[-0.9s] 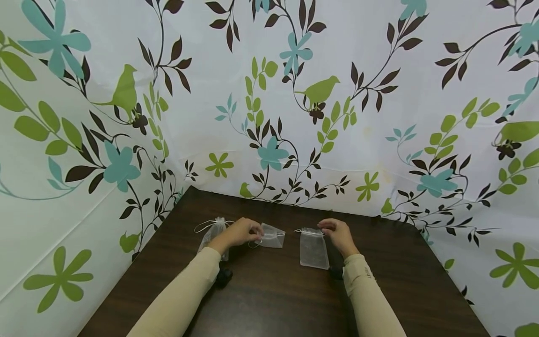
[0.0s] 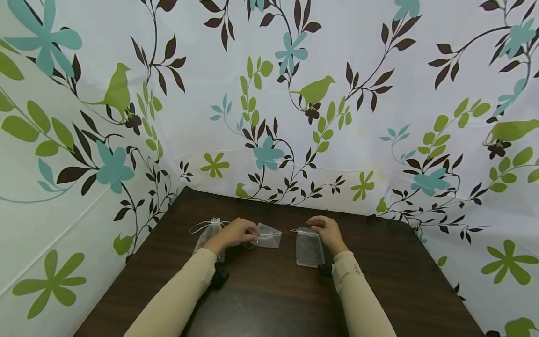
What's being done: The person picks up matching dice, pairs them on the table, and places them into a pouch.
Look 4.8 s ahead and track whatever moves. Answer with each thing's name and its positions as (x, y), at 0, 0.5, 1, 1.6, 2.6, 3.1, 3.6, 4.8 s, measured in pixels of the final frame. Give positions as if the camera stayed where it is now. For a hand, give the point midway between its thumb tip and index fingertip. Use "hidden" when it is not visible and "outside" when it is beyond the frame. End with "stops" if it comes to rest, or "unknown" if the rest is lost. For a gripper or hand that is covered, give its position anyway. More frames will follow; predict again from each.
right hand: (309, 227) (305, 225) (302, 225) (295, 225) (287, 223) (280, 224) (271, 229) (268, 229)

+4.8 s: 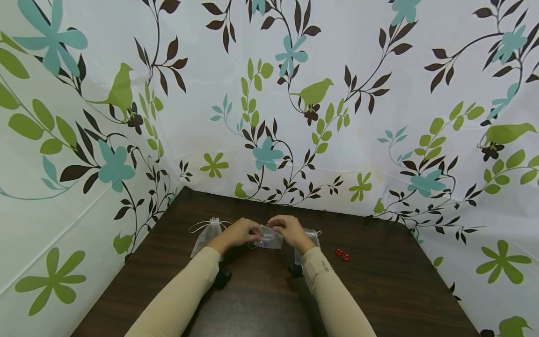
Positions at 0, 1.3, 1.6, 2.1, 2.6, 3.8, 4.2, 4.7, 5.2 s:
left hand: (259, 242) (257, 238) (258, 233) (256, 224) (250, 223) (246, 220) (245, 219) stops
right hand: (267, 229) (271, 236) (273, 232) (278, 224) (283, 223) (289, 224) (291, 225) (294, 225) (290, 229)

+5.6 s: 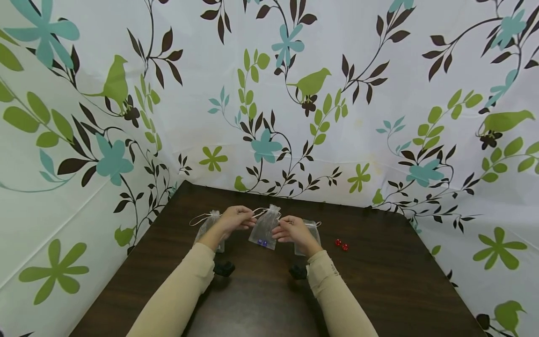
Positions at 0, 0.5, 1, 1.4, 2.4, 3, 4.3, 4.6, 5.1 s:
sheer white drawstring pouch: (309, 234) (309, 234) (309, 234) (309, 234) (309, 234) (309, 234) (313, 238) (314, 236) (314, 224)
left hand: (250, 216) (251, 224) (248, 226) (247, 225) (265, 218) (286, 233) (293, 236) (295, 231) (293, 222)
right hand: (276, 226) (272, 226) (273, 227) (275, 227) (305, 227) (318, 237) (314, 234) (315, 233) (315, 223)

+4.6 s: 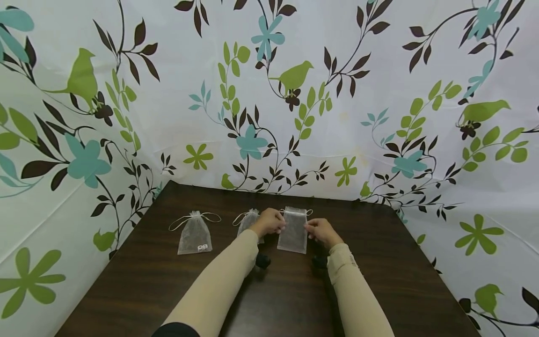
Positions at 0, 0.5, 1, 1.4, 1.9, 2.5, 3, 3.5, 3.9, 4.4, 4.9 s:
sheer white drawstring pouch: (293, 231) (292, 219) (296, 214) (295, 224) (292, 227) (291, 229) stops
right hand: (304, 228) (304, 218) (307, 220) (306, 230) (304, 236) (303, 238) (304, 240) (303, 239) (301, 241) stops

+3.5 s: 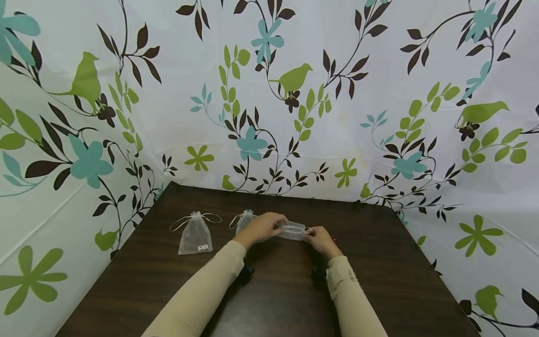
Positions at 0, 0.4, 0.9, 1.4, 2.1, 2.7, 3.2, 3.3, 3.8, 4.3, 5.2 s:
right hand: (303, 240) (300, 242) (300, 243) (299, 244) (319, 230) (336, 240) (330, 239) (330, 238) (325, 238) (322, 236) (321, 239)

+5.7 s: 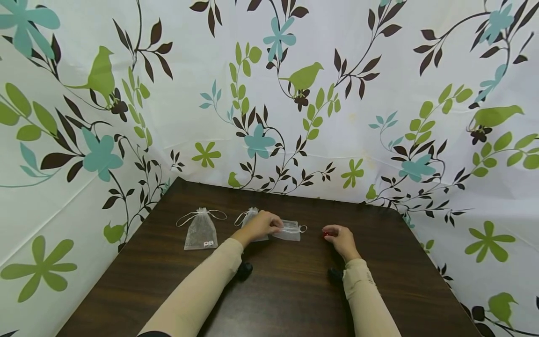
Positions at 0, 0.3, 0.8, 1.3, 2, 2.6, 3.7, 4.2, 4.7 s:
red die: (329, 233) (327, 231) (326, 227) (322, 225) (318, 224) (315, 221) (304, 222) (301, 222) (299, 225)
red die: (326, 233) (323, 231) (321, 226) (318, 225) (315, 224) (311, 221) (301, 222) (297, 222) (296, 225)
right hand: (323, 236) (321, 233) (318, 229) (316, 227) (312, 225) (308, 222) (298, 221) (294, 223) (292, 227)

